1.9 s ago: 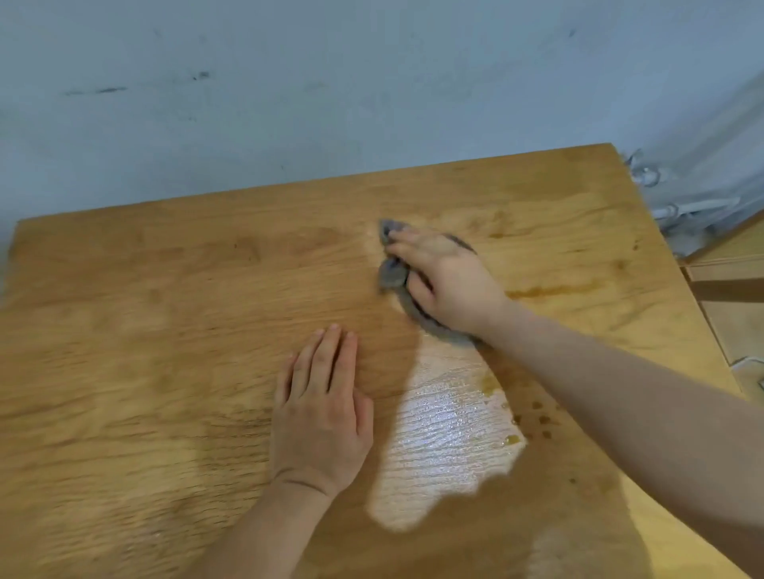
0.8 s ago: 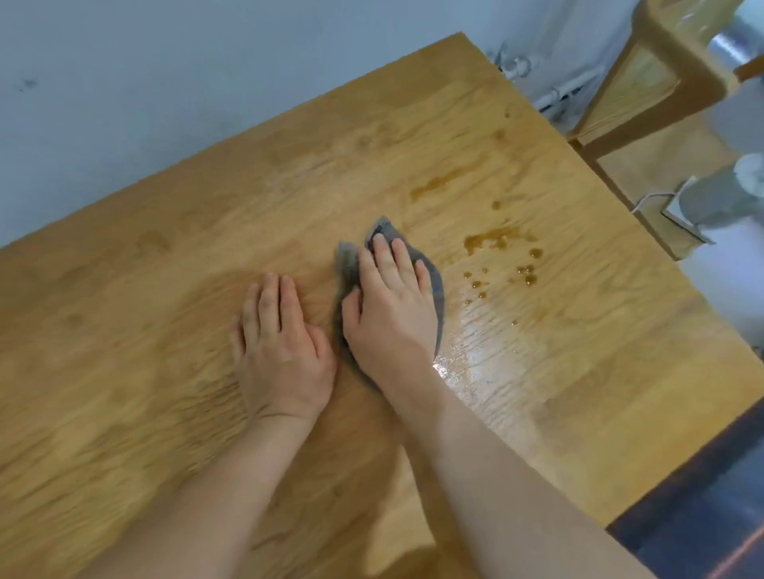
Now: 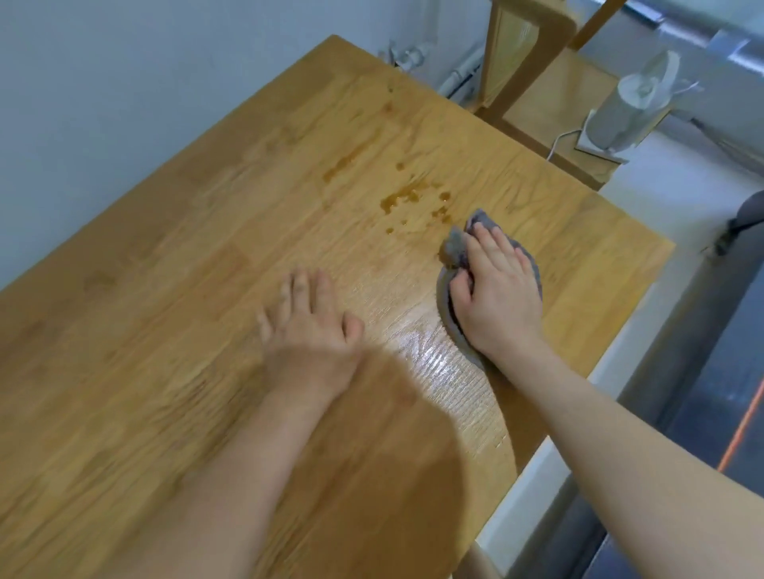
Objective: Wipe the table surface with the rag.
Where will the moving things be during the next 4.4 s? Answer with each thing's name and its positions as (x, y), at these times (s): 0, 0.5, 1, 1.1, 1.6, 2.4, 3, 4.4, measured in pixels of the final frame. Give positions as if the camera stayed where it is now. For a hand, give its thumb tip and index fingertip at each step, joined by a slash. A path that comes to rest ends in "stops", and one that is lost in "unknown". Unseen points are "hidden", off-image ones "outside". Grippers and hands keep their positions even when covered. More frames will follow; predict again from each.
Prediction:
gray striped rag: (487, 286) (489, 262) (459, 252) (410, 261) (435, 259) (453, 233) (446, 213) (309, 180)
left hand: (340, 308)/(312, 267) (349, 310)/(326, 273) (346, 316)/(323, 276) (347, 316)/(325, 280) (344, 317)/(321, 280) (342, 316)/(320, 280) (341, 316)/(322, 278) (238, 228)/(211, 206)
right hand: (460, 271)/(467, 238) (464, 247)/(468, 218) (434, 245)/(429, 216) (379, 259)/(371, 228) (407, 241)/(411, 204) (439, 227)/(412, 209) (421, 196)/(420, 165) (280, 193)/(264, 167)

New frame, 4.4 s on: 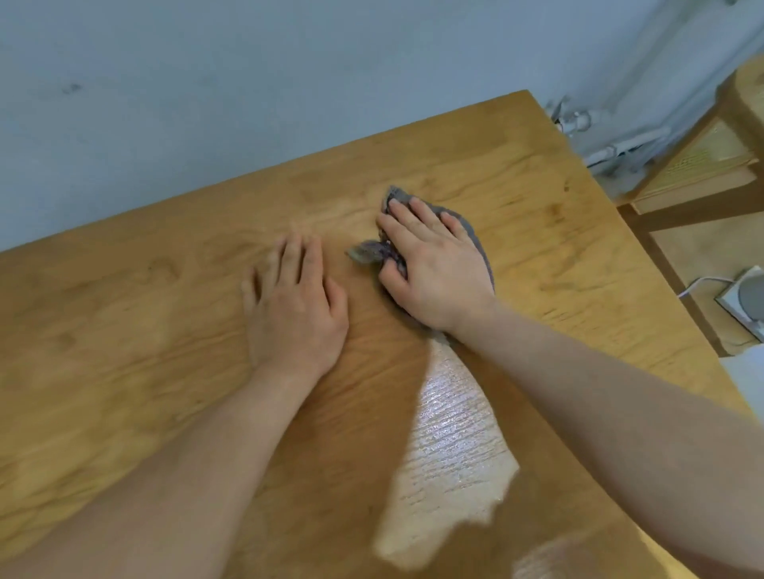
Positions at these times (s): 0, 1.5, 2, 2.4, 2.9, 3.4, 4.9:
gray striped rag: (427, 253) (533, 232) (558, 226) (540, 207) (499, 177) (505, 164) (528, 245)
left hand: (328, 278)/(311, 236) (411, 275)/(385, 226) (424, 283)/(394, 237) (426, 280)/(394, 233) (423, 281)/(391, 240) (421, 284)/(400, 250) (419, 286)/(399, 246)
right hand: (390, 257)/(385, 215) (503, 219)/(508, 178) (529, 204)/(557, 173) (513, 186)/(536, 150) (473, 158)/(480, 126) (484, 153)/(480, 120) (501, 255)/(499, 208)

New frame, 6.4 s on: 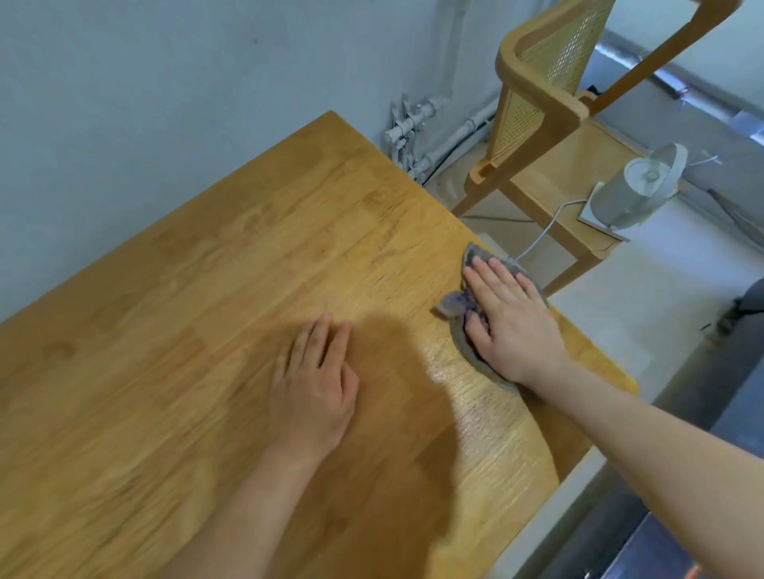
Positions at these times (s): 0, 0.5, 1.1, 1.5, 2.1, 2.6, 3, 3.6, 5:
gray striped rag: (492, 313) (489, 301) (432, 418) (402, 492) (478, 496) (418, 424) (410, 381) (377, 188) (511, 287)
left hand: (347, 363)/(343, 321) (333, 367)/(327, 325) (407, 409)/(396, 399) (307, 465)/(302, 457) (416, 408)/(340, 436) (403, 510)/(407, 508) (308, 402)/(319, 385) (313, 215)/(312, 202) (324, 220)/(313, 198)
right hand: (470, 311)/(470, 269) (475, 296)/(472, 257) (466, 375)/(461, 333) (490, 465)/(516, 457) (524, 400)/(541, 400) (498, 466)/(477, 435) (341, 393)/(376, 334) (357, 175)/(364, 144) (504, 267)/(491, 247)

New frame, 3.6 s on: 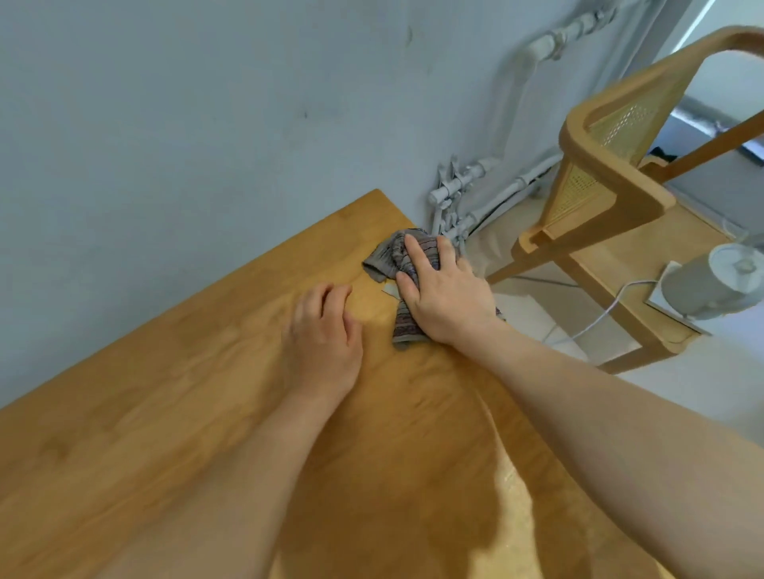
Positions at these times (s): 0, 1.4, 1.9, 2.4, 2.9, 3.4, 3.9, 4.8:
gray striped rag: (420, 284) (582, 432) (511, 352) outside outside (684, 560) outside outside
left hand: (346, 313)/(345, 294) (357, 320)/(347, 292) (562, 509)/(536, 435) (562, 511)/(543, 435) (574, 515)/(549, 436) (566, 511)/(545, 435) outside outside
right hand: (399, 270)/(410, 233) (575, 409)/(557, 373) (508, 342)/(506, 307) (744, 557)/(707, 554) outside (759, 564)/(743, 535) outside outside

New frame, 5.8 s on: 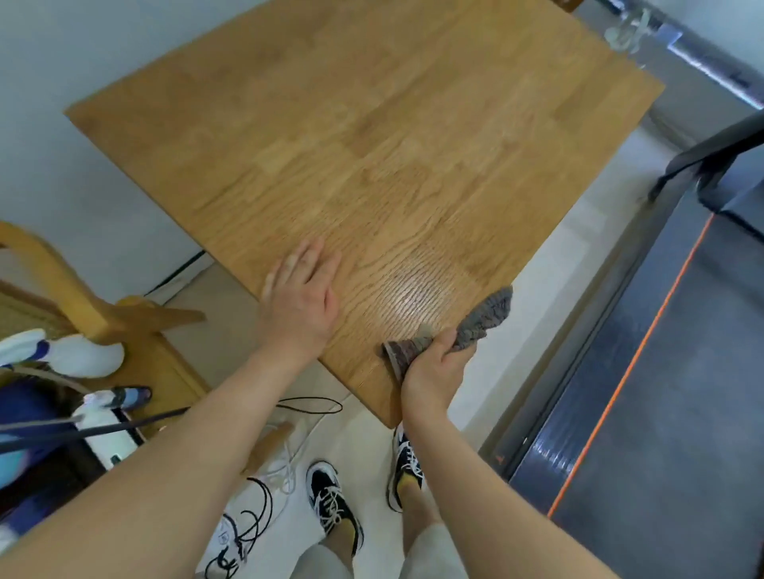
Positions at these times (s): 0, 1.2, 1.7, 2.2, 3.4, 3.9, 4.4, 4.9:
gray striped rag: (451, 333) (357, 377) (263, 269) (267, 273) (130, 126) (144, 94) (286, 27) (298, 69)
left hand: (327, 285)/(334, 252) (340, 366)/(352, 351) (228, 241)/(217, 266) (242, 251)/(231, 268) (136, 115)/(88, 111) (140, 47)/(157, 95) (312, 29)/(292, 9) (252, 103)/(231, 95)
right hand: (458, 331)/(474, 331) (375, 384)/(341, 356) (361, 246)/(352, 214) (361, 251)/(351, 219) (264, 151)/(264, 137) (313, 69)/(307, 56) (337, 51)/(320, 20) (272, 87)/(253, 57)

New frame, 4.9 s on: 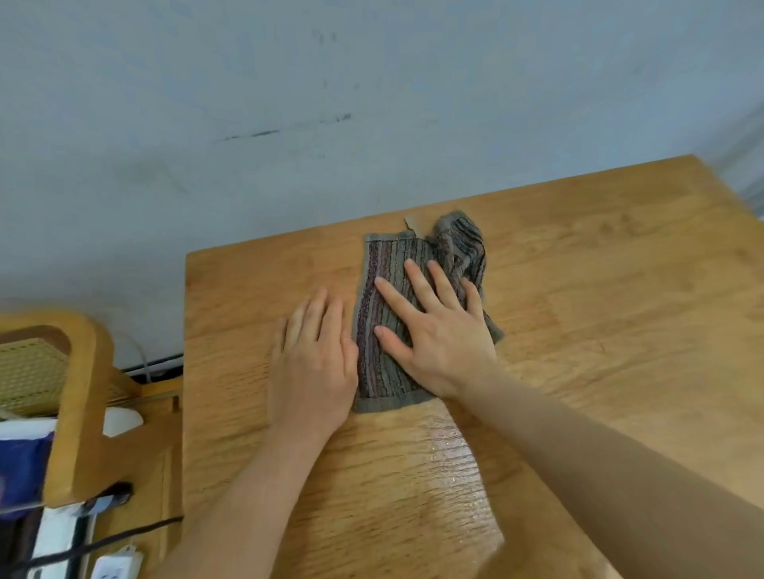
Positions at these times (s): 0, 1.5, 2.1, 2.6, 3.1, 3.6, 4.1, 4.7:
gray striped rag: (421, 310) (617, 187) (686, 199) (641, 358) (688, 519) outside outside outside
left hand: (346, 333)/(337, 301) (590, 293)/(559, 255) (593, 293)/(558, 257) (584, 337)/(583, 300) (676, 512)/(677, 453) outside outside outside
right hand: (379, 324)/(380, 275) (619, 156)/(616, 182) (687, 184)/(696, 164) (618, 392)/(599, 345) (613, 573)/(613, 488) outside outside outside

